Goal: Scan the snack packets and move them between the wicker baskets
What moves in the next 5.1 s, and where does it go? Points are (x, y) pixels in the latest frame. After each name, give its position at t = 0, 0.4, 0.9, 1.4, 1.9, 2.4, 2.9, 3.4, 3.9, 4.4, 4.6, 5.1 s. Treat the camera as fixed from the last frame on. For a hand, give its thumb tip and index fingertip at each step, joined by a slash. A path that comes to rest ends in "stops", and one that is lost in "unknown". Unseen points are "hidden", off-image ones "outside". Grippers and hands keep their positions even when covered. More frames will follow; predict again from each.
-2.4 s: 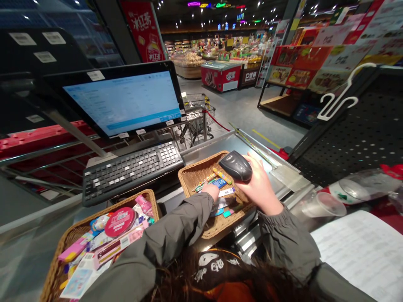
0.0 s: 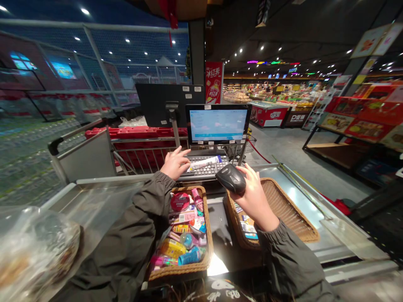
black barcode scanner: (231, 179) (224, 184) (217, 187) (270, 188) (291, 187) (290, 185) (275, 166) (233, 165) (226, 172) (225, 174) (225, 175) (226, 178)
white and purple stick packet: (205, 163) (192, 181) (175, 217) stops
white and purple stick packet: hidden hidden hidden hidden (264, 217) (264, 218) (246, 182) (204, 154) (202, 156) (203, 159) (203, 158) (197, 169)
left hand: (189, 165)/(191, 169) (177, 181)/(178, 185) (164, 213)/(166, 215) (235, 218)/(235, 216) (254, 229)/(253, 225) (257, 215)/(257, 218) (233, 179)/(233, 182) (188, 157)/(188, 160) (186, 159)/(187, 161) (187, 161)/(187, 162) (186, 161)/(187, 162) (180, 172)/(181, 173)
right hand: (233, 191)/(230, 177) (225, 196)/(223, 183) (220, 200)/(217, 188) (266, 199)/(269, 184) (287, 196)/(291, 184) (288, 194)/(291, 182) (273, 176)/(276, 162) (233, 177)/(231, 163) (228, 185)/(225, 171) (227, 185)/(224, 171) (228, 186)/(224, 171) (228, 190)/(225, 176)

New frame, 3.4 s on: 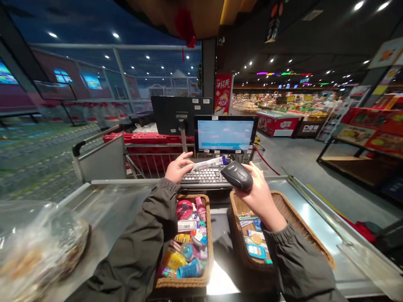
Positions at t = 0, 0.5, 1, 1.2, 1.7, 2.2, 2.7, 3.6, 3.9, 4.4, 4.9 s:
black barcode scanner: (237, 176) (230, 183) (229, 184) (229, 185) (230, 188) (223, 193) (216, 196) (269, 189) (282, 192) (283, 189) (289, 189)
white and purple stick packet: (210, 163) (208, 165) (208, 168) (208, 167) (201, 178) (186, 200) (175, 216) stops
left hand: (193, 165)/(194, 168) (191, 167)/(192, 169) (192, 169)/(193, 170) (191, 168)/(192, 170) (186, 179)/(186, 180) (172, 199)/(173, 201) (164, 212)/(165, 213) (235, 221)/(236, 218) (256, 227)/(258, 228) (257, 235)/(258, 236) (264, 229)/(261, 228)
right hand: (237, 188)/(236, 173) (232, 196)/(229, 181) (231, 196)/(228, 181) (231, 197)/(228, 182) (231, 201)/(229, 186) (225, 206)/(222, 192) (219, 209)/(215, 195) (267, 202)/(267, 187) (282, 205)/(281, 190) (283, 201)/(281, 187) (288, 200)/(288, 186)

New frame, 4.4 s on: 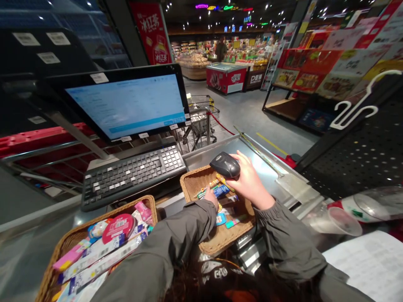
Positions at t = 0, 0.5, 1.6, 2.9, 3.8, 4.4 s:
black barcode scanner: (225, 165) (232, 162) (165, 171) (131, 206) (120, 226) (114, 247)
round orange lollipop: hidden hidden (126, 172) (101, 186) (86, 244) hidden
left hand: (218, 205)/(218, 206) (221, 199)/(219, 199) (100, 181)/(108, 184) (71, 198)/(83, 199) (53, 260)/(65, 258) (94, 284)/(97, 287)
right hand: (227, 178)/(224, 162) (232, 175)/(231, 159) (172, 189)/(164, 169) (142, 222)/(127, 201) (131, 245)/(117, 226) (126, 262)/(110, 246)

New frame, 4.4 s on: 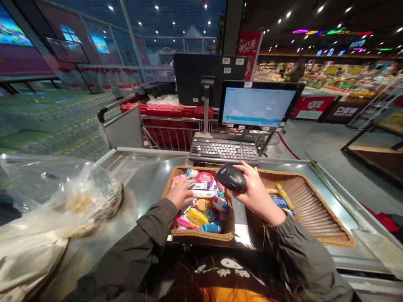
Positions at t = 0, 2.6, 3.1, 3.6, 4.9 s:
black barcode scanner: (231, 178) (320, 170) (333, 167) (324, 166) (307, 173)
small blue candy pack: hidden hidden (276, 185) (267, 161) (260, 184)
left hand: (192, 198)/(192, 200) (284, 220)/(288, 220) (271, 184)/(275, 180) (262, 155)/(256, 158) (260, 178)/(256, 180)
right hand: (235, 190)/(229, 176) (316, 181)/(319, 166) (326, 177)/(335, 161) (320, 178)/(324, 162) (308, 184)/(308, 172)

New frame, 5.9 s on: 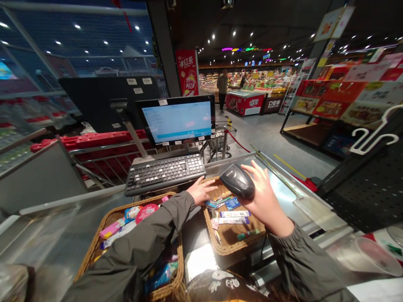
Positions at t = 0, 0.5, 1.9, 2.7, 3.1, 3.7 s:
black barcode scanner: (237, 181) (226, 180) (179, 194) (174, 213) (173, 219) (203, 208)
small blue candy pack: (212, 204) (199, 177) (155, 159) (135, 205) (137, 238) hidden
left hand: (207, 203)/(210, 202) (192, 180)/(194, 177) (142, 166)/(147, 158) (128, 204)/(136, 197) (136, 235)/(142, 228) (153, 247)/(159, 242)
right hand: (240, 193)/(237, 180) (230, 194)/(225, 178) (184, 208)/(175, 187) (180, 229)/(172, 210) (179, 234)/(172, 216) (204, 223)/(202, 206)

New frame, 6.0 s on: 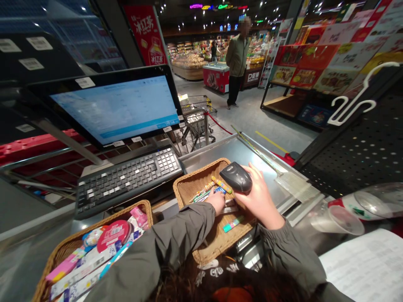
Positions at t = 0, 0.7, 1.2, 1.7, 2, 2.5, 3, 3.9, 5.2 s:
black barcode scanner: (236, 177) (212, 182) (164, 198) (143, 216) (139, 219) (132, 227) (128, 242) (171, 223) (225, 171)
white and purple stick packet: (229, 204) (182, 163) (131, 172) (113, 193) (109, 196) (103, 205) (99, 259) hidden hidden
left hand: (224, 204)/(225, 205) (174, 175)/(172, 179) (122, 190)/(122, 195) (105, 206)/(103, 211) (100, 210)/(99, 213) (96, 219)/(93, 225) (82, 280)/(77, 286) (131, 265)/(131, 262) unknown
right hand: (236, 190)/(235, 170) (216, 197)/(212, 182) (175, 215)/(164, 197) (154, 232)/(143, 215) (149, 235)/(139, 216) (144, 243)/(133, 225) (140, 258)/(128, 240) (178, 242)/(170, 222) (226, 181)/(225, 165)

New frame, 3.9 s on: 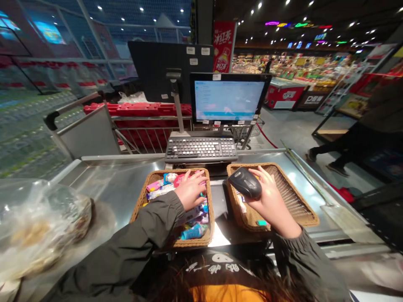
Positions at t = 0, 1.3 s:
black barcode scanner: (245, 182) (288, 167)
right hand: (248, 195)/(244, 181) (286, 175)/(288, 163)

